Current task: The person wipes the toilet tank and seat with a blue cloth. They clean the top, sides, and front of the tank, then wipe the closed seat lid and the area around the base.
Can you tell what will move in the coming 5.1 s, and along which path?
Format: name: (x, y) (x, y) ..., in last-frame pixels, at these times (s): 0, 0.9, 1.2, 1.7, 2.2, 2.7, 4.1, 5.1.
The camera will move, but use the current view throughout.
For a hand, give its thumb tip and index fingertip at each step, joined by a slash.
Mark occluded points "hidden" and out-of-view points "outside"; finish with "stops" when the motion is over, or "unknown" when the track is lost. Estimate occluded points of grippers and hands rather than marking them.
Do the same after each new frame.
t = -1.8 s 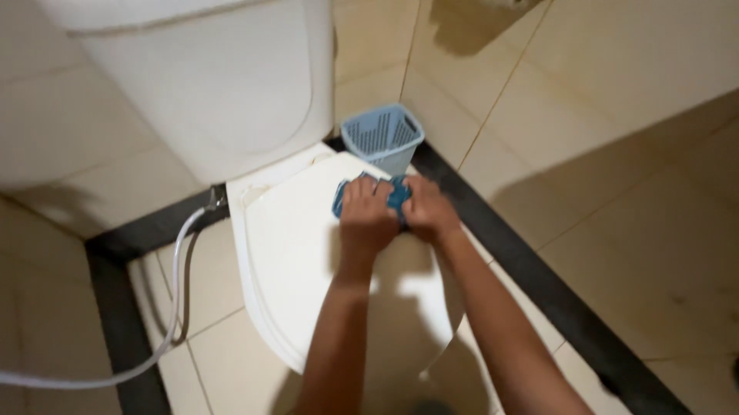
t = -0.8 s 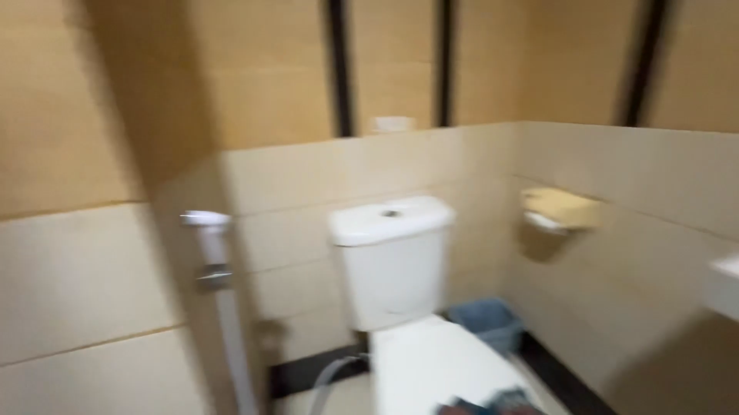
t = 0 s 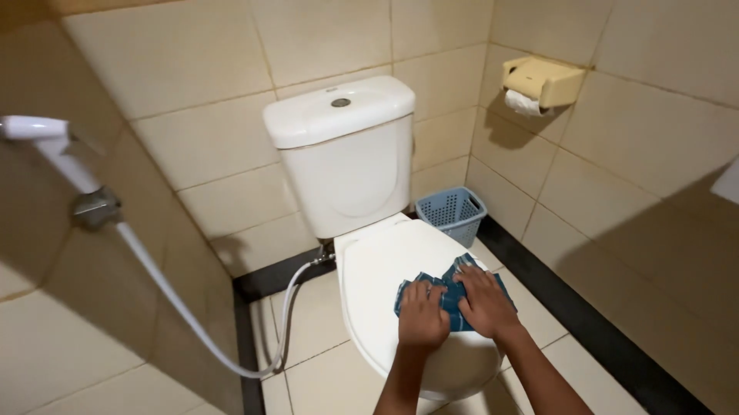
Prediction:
blue plaid cloth: (453, 296) (443, 299) (441, 288) (436, 295) (424, 310) (423, 313) (403, 270) (390, 256)
left hand: (442, 308)/(442, 288) (429, 305)/(430, 287) (428, 296)/(430, 279) (428, 308)/(424, 287) (413, 324)/(411, 301) (413, 332)/(404, 307) (388, 281)/(386, 254) (375, 263)/(372, 239)
right hand: (464, 297)/(459, 274) (452, 303)/(453, 280) (451, 293)/(450, 271) (446, 299)/(438, 278) (429, 316)/(432, 287) (429, 323)/(430, 293) (408, 278)/(423, 254) (393, 265)/(406, 242)

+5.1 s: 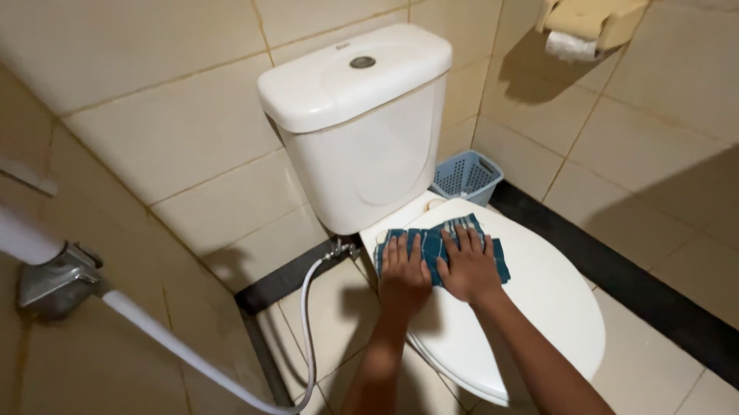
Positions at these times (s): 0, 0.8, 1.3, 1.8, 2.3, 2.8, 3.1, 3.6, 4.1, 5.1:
blue plaid cloth: (436, 252) (425, 237) (423, 236) (423, 239) (422, 235) (422, 233) (424, 232) (353, 141) (342, 151) (379, 147)
left hand: (423, 265)/(415, 237) (418, 249)/(404, 225) (418, 246)/(401, 225) (418, 249)/(398, 233) (418, 248)/(400, 233) (415, 243)/(402, 228) (412, 241)/(408, 231) (341, 164)/(341, 144) (324, 171)/(332, 151) (365, 155)/(367, 155)
right hand: (440, 262)/(447, 232) (429, 247)/(428, 218) (429, 242)/(421, 214) (429, 241)/(423, 212) (431, 236)/(426, 212) (431, 229)/(426, 212) (433, 224)/(427, 214) (373, 144)/(358, 122) (358, 162)/(344, 137) (392, 143)/(385, 134)

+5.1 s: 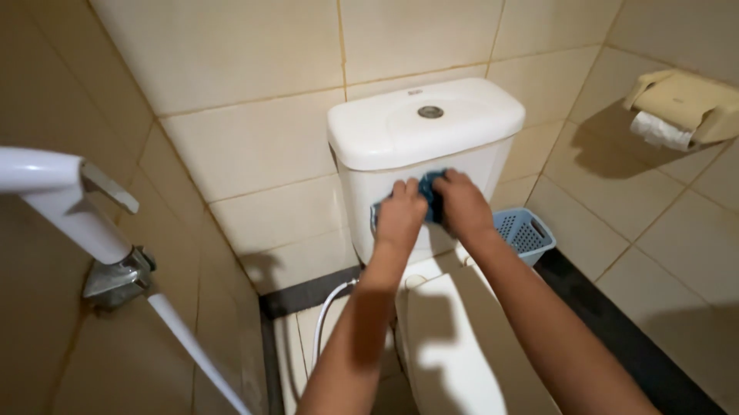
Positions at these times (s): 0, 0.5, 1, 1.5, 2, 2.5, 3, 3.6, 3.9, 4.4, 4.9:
blue plaid cloth: (427, 198) (439, 176) (452, 190) (460, 187) (478, 188) (491, 179) (500, 183) (486, 226) (470, 228) (409, 212) (381, 203)
left hand: (411, 203)/(413, 203) (422, 188)/(423, 188) (434, 199)/(433, 197) (444, 201)/(443, 198) (460, 196)/(459, 195) (474, 192)/(472, 190) (487, 197)/(487, 196) (477, 238)/(474, 238) (452, 231)/(451, 234) (389, 221)/(392, 215) (365, 220)/(374, 206)
right hand: (441, 199)/(436, 188) (459, 183)/(451, 170) (466, 197)/(461, 185) (479, 198)/(469, 186) (491, 193)/(487, 184) (506, 185)/(500, 172) (513, 188)/(509, 175) (497, 226)/(494, 216) (481, 227)/(477, 220) (428, 213)/(419, 200) (405, 216)/(387, 193)

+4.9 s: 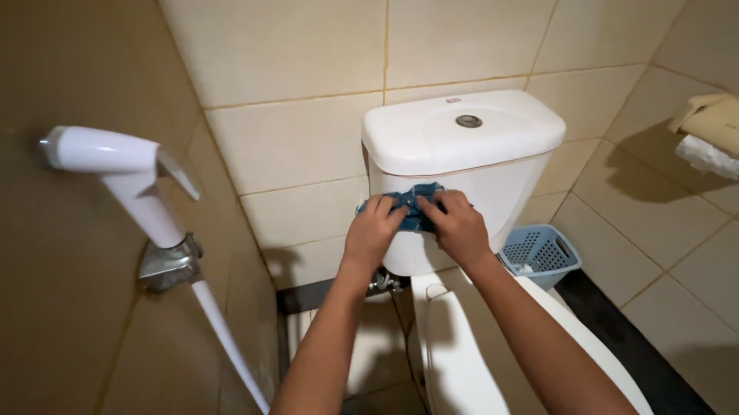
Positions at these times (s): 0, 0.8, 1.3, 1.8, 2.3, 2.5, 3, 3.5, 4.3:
blue plaid cloth: (412, 209) (404, 212) (392, 225) (411, 268) (451, 239) (451, 253) (458, 270) (461, 255) (518, 323)
left hand: (394, 224)/(405, 211) (387, 222)/(397, 211) (381, 236)/(385, 221) (398, 272)/(400, 267) (435, 254)/(439, 248) (436, 262)/(436, 263) (442, 281)/(439, 281) (444, 270)/(445, 269) (493, 323)/(503, 314)
right hand: (436, 224)/(420, 199) (429, 230)/(404, 204) (416, 240)/(392, 218) (434, 283)/(415, 260) (470, 245)/(462, 232) (468, 257)/(461, 247) (471, 272)/(466, 268) (479, 265)/(472, 258) (541, 307)/(528, 303)

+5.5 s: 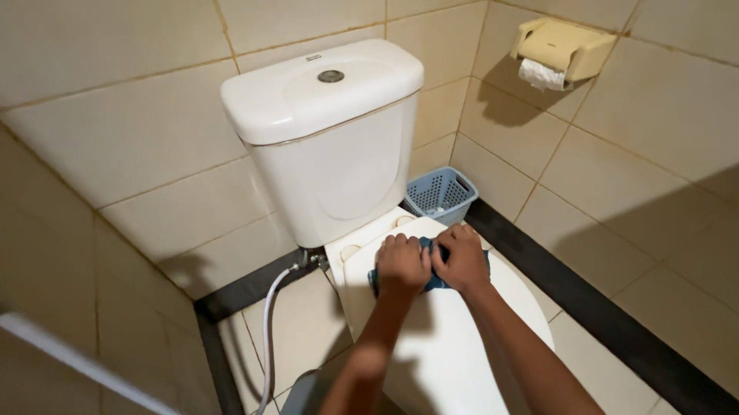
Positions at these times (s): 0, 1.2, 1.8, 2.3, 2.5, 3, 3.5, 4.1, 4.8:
blue plaid cloth: (431, 264) (427, 260) (425, 253) (424, 256) (423, 250) (424, 249) (424, 246) (425, 238) (433, 248)
left hand: (422, 253)/(412, 254) (415, 239)/(409, 245) (414, 235)/(407, 240) (413, 236)/(406, 245) (411, 231)/(404, 239) (411, 234)/(404, 238) (411, 227)/(405, 235) (413, 219)/(408, 224) (419, 228)/(413, 233)
right hand: (435, 248)/(434, 242) (431, 236)/(435, 239) (431, 230)/(435, 235) (434, 246)/(433, 237) (432, 239)/(430, 230) (431, 239)/(430, 229) (430, 232)/(429, 224) (433, 225)/(431, 218) (441, 237)/(439, 228)

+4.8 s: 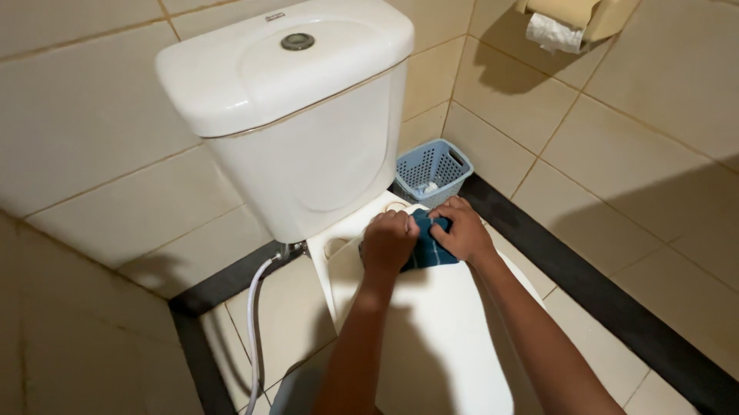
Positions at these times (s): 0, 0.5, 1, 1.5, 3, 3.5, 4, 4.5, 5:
blue plaid cloth: (426, 241) (428, 231) (436, 237) (447, 250) (461, 252) (464, 246) (475, 273) (483, 302) (485, 285)
left hand: (410, 220)/(404, 225) (415, 207)/(408, 212) (422, 217)/(416, 219) (433, 229)/(427, 233) (449, 228)/(443, 232) (452, 223)/(447, 226) (463, 250)/(455, 253) (471, 280)/(462, 283) (475, 257)/(466, 262)
right hand: (435, 228)/(433, 218) (438, 214)/(435, 206) (447, 227)/(445, 216) (459, 238)/(456, 227) (475, 236)/(473, 226) (477, 234)/(475, 225) (489, 265)/(491, 249) (497, 294)/(505, 285) (494, 262)/(503, 267)

